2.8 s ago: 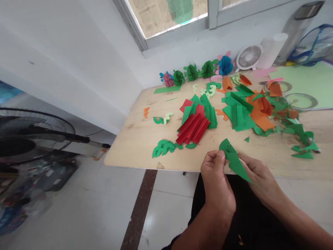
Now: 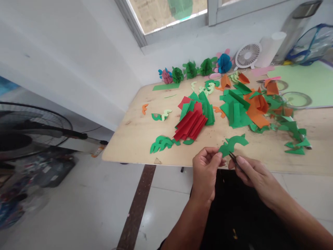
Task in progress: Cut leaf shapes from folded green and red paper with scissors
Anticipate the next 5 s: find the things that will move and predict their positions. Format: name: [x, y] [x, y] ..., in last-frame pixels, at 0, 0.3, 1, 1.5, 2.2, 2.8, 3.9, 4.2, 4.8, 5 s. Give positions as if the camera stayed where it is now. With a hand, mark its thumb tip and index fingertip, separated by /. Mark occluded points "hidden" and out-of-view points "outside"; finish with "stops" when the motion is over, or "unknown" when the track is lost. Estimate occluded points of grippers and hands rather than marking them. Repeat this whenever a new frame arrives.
curvy green paper cutout: [231, 144] [233, 145] [232, 145] [231, 145] [231, 146] [225, 143] [225, 138] stops
small dark scissors: [235, 160] [234, 159] [233, 158] [233, 158] [233, 157] [231, 155] stops
left hand: [222, 153]/[221, 152] [224, 153]/[223, 153] [224, 152]/[223, 152] [224, 152]/[222, 152] [226, 152]/[222, 153] [221, 146]/[217, 149] [227, 148]/[225, 153] stops
right hand: [235, 157]/[231, 172] [234, 155]/[235, 174] [234, 153]/[239, 174] [233, 154]/[232, 172] [232, 155]/[234, 171] [232, 153]/[230, 167] [234, 151]/[242, 172] stops

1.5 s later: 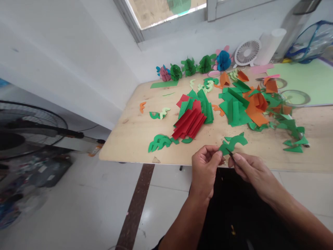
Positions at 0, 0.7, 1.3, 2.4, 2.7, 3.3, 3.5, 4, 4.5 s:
curvy green paper cutout: [230, 144] [230, 144] [224, 142] [225, 137] stops
left hand: [223, 151]/[222, 151] [225, 150]/[221, 151] [220, 145]/[217, 147] [226, 147]/[224, 151] [226, 147]/[224, 151] [227, 147]/[225, 152] [227, 147]/[225, 152] [223, 145]/[222, 149] [224, 144]/[222, 150]
right hand: [232, 153]/[231, 171] [232, 153]/[233, 170] [231, 152]/[229, 166] [233, 150]/[241, 171] [232, 149]/[239, 170] stops

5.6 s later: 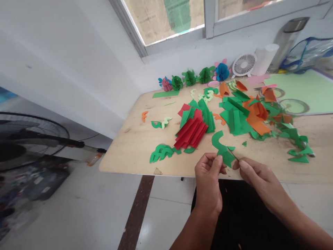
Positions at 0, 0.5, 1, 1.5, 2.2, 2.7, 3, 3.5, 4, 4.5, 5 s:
curvy green paper cutout: [223, 149] [224, 152] [224, 154] [202, 150] [181, 157] [159, 152] [158, 155] stops
small dark scissors: [236, 158] [243, 159] [244, 162] [253, 146] [257, 153] [253, 155] [253, 155] [273, 160] [295, 150] [288, 118] [284, 128]
jagged green paper offcut: hidden hidden hidden [224, 163] [224, 163] [224, 163] [224, 163] [230, 160] [240, 139] [245, 142] [252, 145]
bunch of green paper scraps: [293, 138] [293, 138] [293, 138] [293, 138] [293, 138] [293, 138] [293, 138] [293, 138] [293, 138] [288, 108] [287, 127]
bunch of orange paper pieces: [258, 117] [258, 117] [258, 117] [258, 117] [258, 117] [258, 117] [258, 117] [258, 117] [258, 117] [259, 110] [259, 112]
left hand: [222, 155]/[221, 161] [227, 156]/[225, 163] [228, 157]/[226, 167] [206, 151]/[204, 158] [181, 165]/[176, 173] [160, 158]/[161, 153] [197, 172]/[197, 164] [216, 173]/[218, 179] [259, 164]/[256, 146] [276, 130]/[274, 126] [213, 127]/[215, 130]
right hand: [238, 162]/[235, 172] [231, 163]/[235, 170] [232, 165]/[233, 171] [245, 147]/[245, 149] [247, 154]/[244, 151] [243, 155]/[240, 154] [244, 154]/[241, 154] [263, 157]/[255, 157] [285, 148]/[279, 148] [280, 118]/[275, 121] [272, 130]/[266, 131]

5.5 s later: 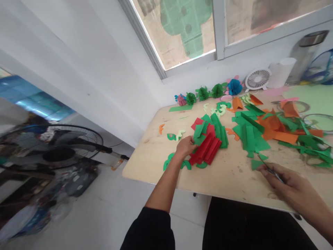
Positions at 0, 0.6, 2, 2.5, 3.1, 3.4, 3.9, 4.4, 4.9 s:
small dark scissors: [273, 174] [274, 181] [255, 173] [257, 175] [258, 193] [260, 191] [259, 188] [259, 187] [259, 185]
folded green paper strip: [199, 134] [197, 140] [232, 168] [237, 172] [229, 166] [230, 165] [231, 164] stops
left hand: [198, 147]/[195, 145] [191, 142]/[191, 144] [226, 170]/[226, 175] [242, 179]/[238, 182] [241, 167]/[241, 168] [240, 165]/[242, 165] [242, 164]/[242, 164] [243, 164]/[244, 164] [244, 165]/[245, 164]
right hand: [261, 170]/[256, 171] [262, 180]/[257, 181] [246, 177]/[242, 181] [245, 177]/[251, 185] [254, 182]/[257, 203] [256, 178]/[257, 199] [255, 176]/[257, 196] [255, 175]/[259, 197] [256, 176]/[255, 193]

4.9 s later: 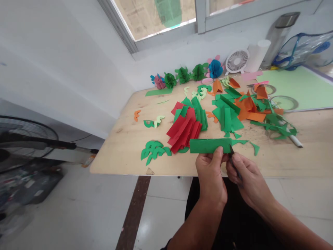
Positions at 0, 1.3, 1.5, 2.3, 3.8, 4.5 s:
small dark scissors: [234, 161] [232, 155] [232, 156] [229, 155] [231, 157] [230, 159]
left hand: [222, 145]/[222, 144] [220, 146]/[222, 146] [219, 147]/[221, 147] [224, 150]/[225, 151] [229, 150]/[230, 154] [228, 151]/[229, 153]
right hand: [232, 153]/[230, 169] [230, 158]/[226, 164] [230, 160]/[226, 166] [228, 158]/[224, 166] [231, 156]/[234, 173] [230, 158]/[229, 173]

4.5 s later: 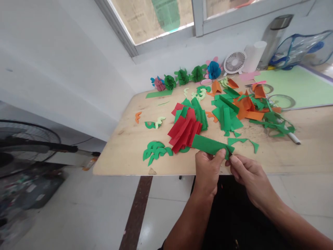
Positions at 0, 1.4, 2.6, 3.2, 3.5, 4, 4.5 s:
left hand: [228, 149]/[228, 150] [225, 151]/[226, 150] [223, 154]/[223, 155] [225, 157]/[225, 154] [225, 156]/[224, 154] [224, 152]/[223, 151] [224, 153]/[223, 154]

